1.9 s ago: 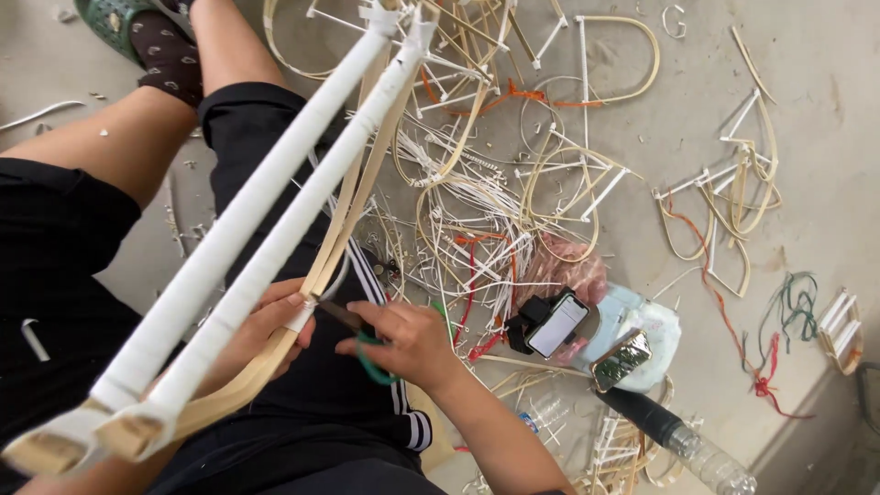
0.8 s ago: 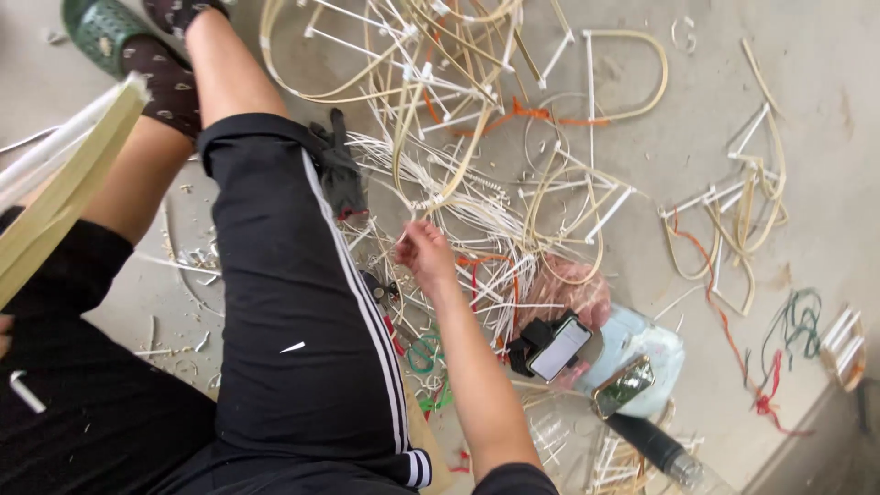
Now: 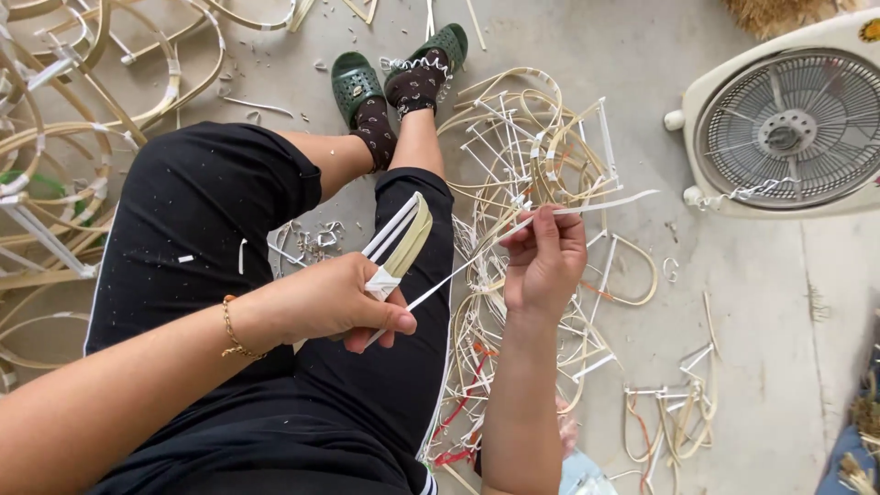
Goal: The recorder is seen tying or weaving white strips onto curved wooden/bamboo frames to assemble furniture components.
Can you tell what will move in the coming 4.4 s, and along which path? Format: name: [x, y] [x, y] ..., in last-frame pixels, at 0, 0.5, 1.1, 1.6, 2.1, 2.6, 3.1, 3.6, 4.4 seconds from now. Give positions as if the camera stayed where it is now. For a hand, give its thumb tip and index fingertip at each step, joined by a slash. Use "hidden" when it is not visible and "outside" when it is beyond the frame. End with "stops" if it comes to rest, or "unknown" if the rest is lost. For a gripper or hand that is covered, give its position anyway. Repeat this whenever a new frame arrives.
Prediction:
U-shaped bamboo frame with white crossbars: [400, 245] [361, 242] [334, 260] [327, 225] [329, 256] [324, 280] [325, 273] [326, 265] [328, 278]
white binding strip: [502, 239] [502, 260] [481, 284] [413, 295] [395, 247] [373, 189] [362, 196] [398, 253] [326, 214]
left hand: [409, 324]/[395, 330] [366, 320]/[346, 321] [315, 326]/[301, 325] [316, 208]/[339, 232] [307, 240]/[293, 268] [309, 277]/[293, 299] [316, 258]/[313, 269] [317, 282]/[325, 253] [315, 294]/[321, 267]
right hand: [549, 211]/[548, 214] [628, 233]/[628, 225] [679, 264]/[678, 257] [466, 370]/[462, 369] [562, 285]/[554, 287] [351, 249]/[348, 249] [360, 236]/[357, 235] [329, 286]/[327, 292] [325, 248]/[337, 260]

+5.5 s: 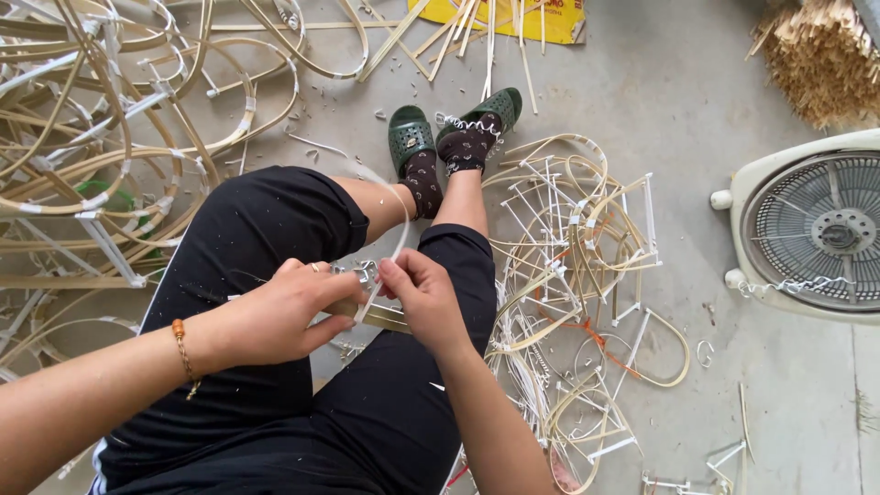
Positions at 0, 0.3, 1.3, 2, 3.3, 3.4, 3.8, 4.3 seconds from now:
U-shaped bamboo frame with white crossbars: [364, 312] [360, 313] [366, 314] [374, 304] [445, 291] [415, 279] [405, 252] [405, 265]
white binding strip: [400, 227] [382, 234] [427, 225] [357, 315] [390, 246] [401, 319] [406, 279] [380, 261]
left hand: [346, 329]/[360, 307] [347, 326]/[363, 300] [351, 336]/[371, 303] [356, 312]/[365, 285] [347, 273]/[365, 273] [343, 280]/[360, 283] [330, 279]/[351, 287] [331, 287]/[348, 299]
right hand: [388, 262]/[385, 279] [365, 269]/[369, 286] [389, 261]/[384, 276] [367, 334]/[363, 330] [431, 281]/[420, 259] [422, 304]/[406, 299] [499, 305]/[487, 301] [352, 279]/[358, 275]

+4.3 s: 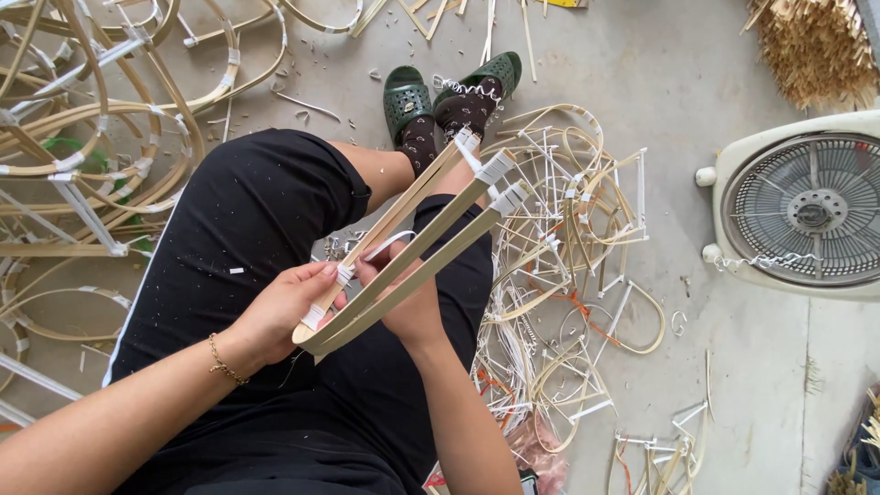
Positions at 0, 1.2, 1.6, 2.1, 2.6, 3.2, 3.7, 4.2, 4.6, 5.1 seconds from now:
U-shaped bamboo frame with white crossbars: [410, 247] [389, 236] [385, 236] stops
white binding strip: [388, 243] [338, 269] [338, 267] [349, 256] [336, 254] [339, 261] [337, 256] [336, 260] [352, 252] [347, 253]
right hand: [358, 262]/[364, 257] [341, 264]/[345, 261] [335, 266]/[336, 264] [340, 267]/[343, 264] [338, 273]/[340, 259] [347, 257]/[346, 254] [338, 266]/[335, 258] [338, 268]/[338, 262] stops

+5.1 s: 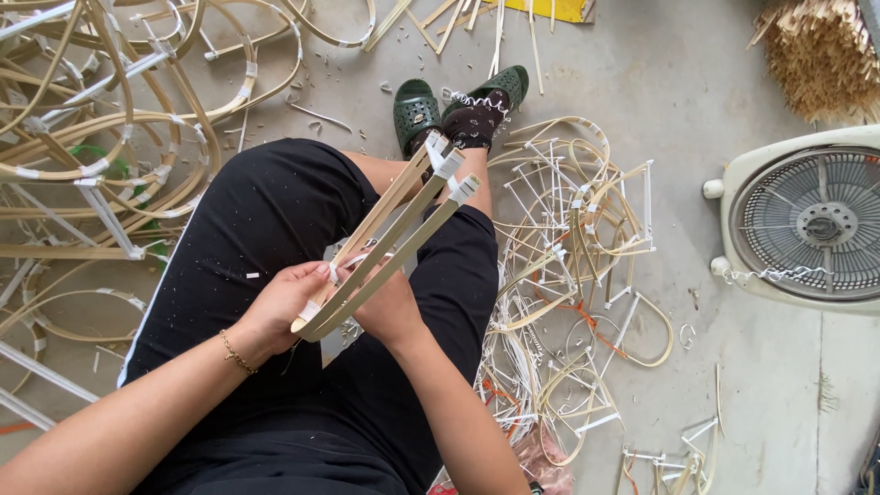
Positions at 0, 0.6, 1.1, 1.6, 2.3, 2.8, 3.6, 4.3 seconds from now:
U-shaped bamboo frame with white crossbars: [386, 241] [394, 238] [410, 251] [417, 261] [393, 218] [393, 247] [410, 300] [425, 277]
green-handled scissors: hidden hidden hidden hidden hidden hidden [369, 457] [448, 420]
white binding strip: [352, 256] [366, 249] [384, 253] [384, 256] [345, 368] [364, 385] [415, 449] [420, 452]
left hand: [324, 266]/[345, 276] [324, 263]/[339, 277] [324, 263]/[341, 274] [324, 261]/[338, 274] [359, 282]/[367, 288] [363, 288]/[373, 295] [446, 334]/[450, 340] [461, 357]/[455, 370]
right hand: [338, 273]/[340, 267] [328, 286]/[337, 279] [333, 283]/[343, 285] [326, 281]/[332, 278] [365, 328]/[381, 299] [380, 401]/[371, 420] [376, 477]/[388, 443] [422, 424]/[460, 403]

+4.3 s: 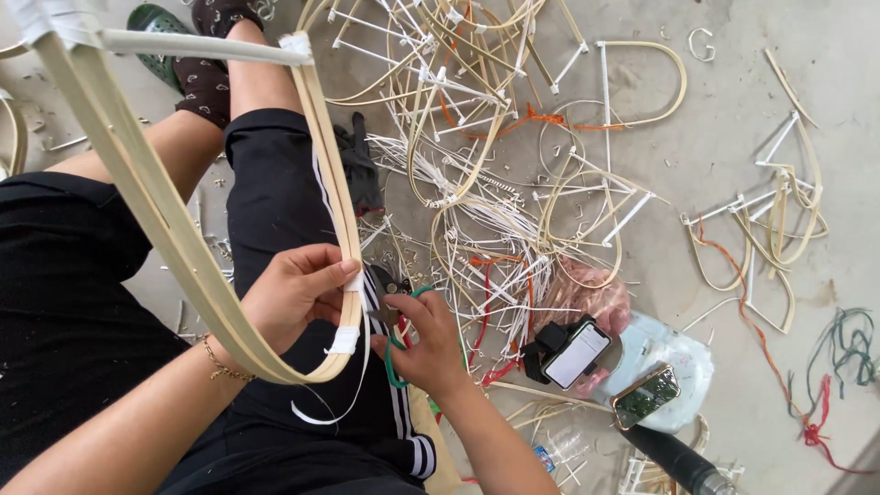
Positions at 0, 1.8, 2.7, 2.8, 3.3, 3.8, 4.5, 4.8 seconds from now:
U-shaped bamboo frame with white crossbars: [220, 213] [142, 188] [193, 207] [156, 232] [52, 241] outside [165, 244] [181, 233]
green-handled scissors: [392, 323] [452, 284] [452, 284] [452, 284] [452, 284] [452, 284] [452, 284] [459, 282]
white binding strip: hidden [390, 210] [299, 236] [246, 263] [174, 225] [136, 72] [172, 235] [183, 222]
left hand: [349, 260]/[356, 275] [87, 216]/[118, 199] [248, 275]/[247, 283] [203, 292]/[202, 300] [127, 209]/[145, 212] outside/[3, 158] [192, 253]/[210, 251] [211, 246]/[227, 245]
right hand: [373, 342]/[392, 300] [401, 220]/[405, 219] [404, 159]/[399, 153] [417, 152]/[414, 145] [229, 249]/[216, 245] [276, 236]/[263, 232] [451, 265]/[459, 257] [455, 294]/[478, 271]

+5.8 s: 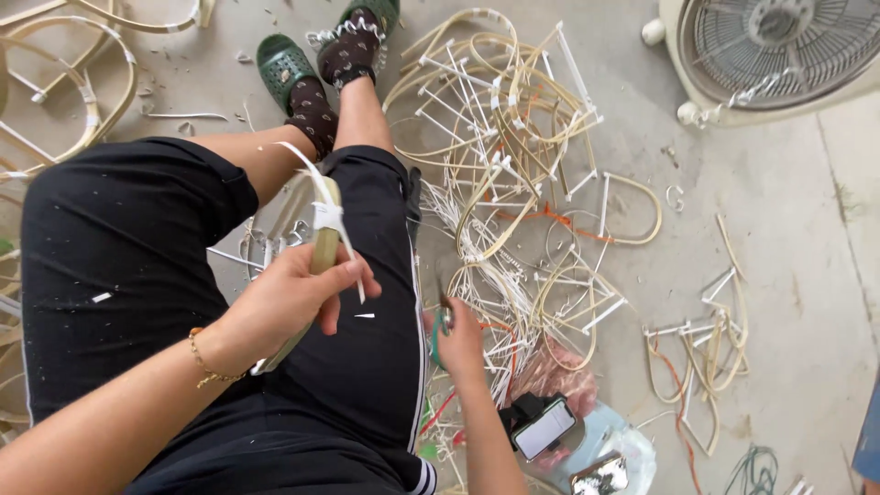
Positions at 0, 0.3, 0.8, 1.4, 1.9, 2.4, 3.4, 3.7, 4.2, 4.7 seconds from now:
U-shaped bamboo frame with white crossbars: [305, 261] [283, 241] outside [303, 209] [262, 266] [259, 270] [265, 276] [264, 276] [268, 268] [260, 276]
green-handled scissors: [441, 323] [409, 338] [409, 338] [409, 338] [409, 338] [409, 338] [409, 338] [409, 338] [409, 338] hidden
white binding strip: [330, 203] [290, 207] [48, 121] [659, 231] [373, 212] [302, 399] [282, 183] [360, 306] [274, 365] [316, 244]
left hand: [358, 262]/[368, 274] [363, 287]/[368, 303] outside/[0, 141] [283, 230]/[303, 198] [222, 236]/[238, 233] [249, 257]/[250, 262] [251, 293]/[254, 261] [249, 285]/[261, 257] [247, 273]/[254, 252] [255, 296]/[258, 254]
right hand: [422, 325]/[443, 308] [427, 300]/[434, 273] unknown

